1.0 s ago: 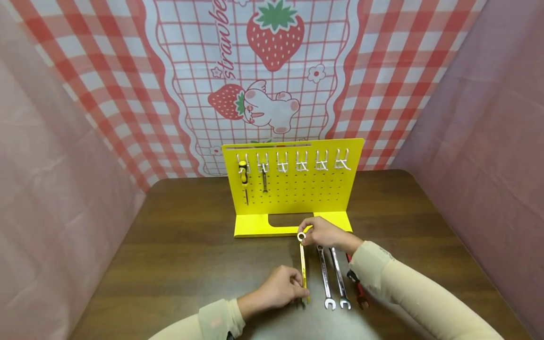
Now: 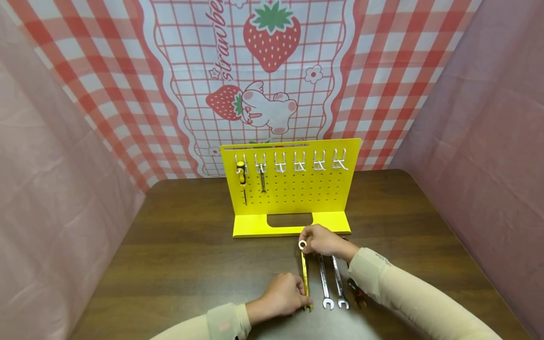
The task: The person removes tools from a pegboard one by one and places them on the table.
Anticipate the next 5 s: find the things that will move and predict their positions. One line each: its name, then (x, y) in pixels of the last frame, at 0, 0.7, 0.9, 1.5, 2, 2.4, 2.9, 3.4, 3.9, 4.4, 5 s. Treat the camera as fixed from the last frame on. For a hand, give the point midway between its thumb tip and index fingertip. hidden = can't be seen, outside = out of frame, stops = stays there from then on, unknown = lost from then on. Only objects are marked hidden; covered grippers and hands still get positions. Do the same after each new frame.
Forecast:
left hand: (312, 300) (313, 301) (313, 301) (314, 303) (303, 255) (274, 204) (270, 197) (270, 195) (269, 193) (273, 192) (275, 194)
right hand: (307, 247) (310, 247) (308, 248) (309, 249) (300, 222) (282, 195) (269, 176) stops

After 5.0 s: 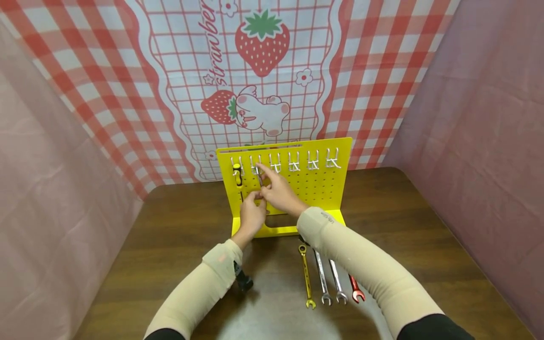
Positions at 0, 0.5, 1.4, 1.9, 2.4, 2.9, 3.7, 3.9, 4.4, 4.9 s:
small silver wrench: (260, 181) (260, 182) (261, 182) (261, 182) (260, 183) (259, 188) (260, 194) (260, 196) (272, 208) (291, 255)
left hand: (271, 194) (271, 195) (272, 196) (272, 196) (269, 195) (267, 200) (268, 206) (268, 208) (281, 223) (298, 271)
right hand: (264, 175) (264, 175) (265, 174) (264, 174) (265, 175) (264, 176) (265, 179) (265, 179) (273, 190) (293, 235)

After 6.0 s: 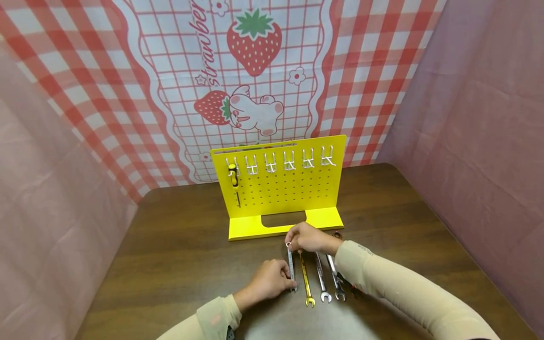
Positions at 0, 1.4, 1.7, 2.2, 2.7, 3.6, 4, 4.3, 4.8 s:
yellow and black screwdriver: (235, 184) (235, 184) (235, 184) (235, 184) (235, 184) (235, 186) (235, 188) (234, 193) (230, 197)
left hand: (297, 281) (299, 284) (300, 276) (270, 223) (245, 207) (248, 206) (250, 209) (247, 216) (244, 221)
right hand: (293, 246) (295, 249) (289, 240) (266, 206) (251, 190) (242, 177) (239, 176) (236, 177) (232, 177)

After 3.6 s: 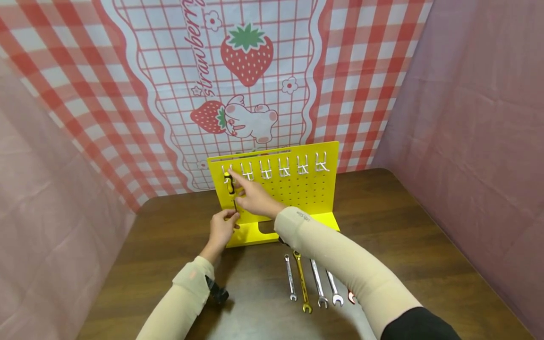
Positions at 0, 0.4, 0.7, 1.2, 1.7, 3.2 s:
yellow and black screwdriver: (231, 192) (231, 194) (229, 198) (226, 203) (239, 207) (276, 273)
left hand: (244, 211) (246, 215) (243, 222) (239, 227) (252, 231) (285, 292)
right hand: (238, 183) (235, 182) (231, 183) (227, 183) (240, 187) (282, 247)

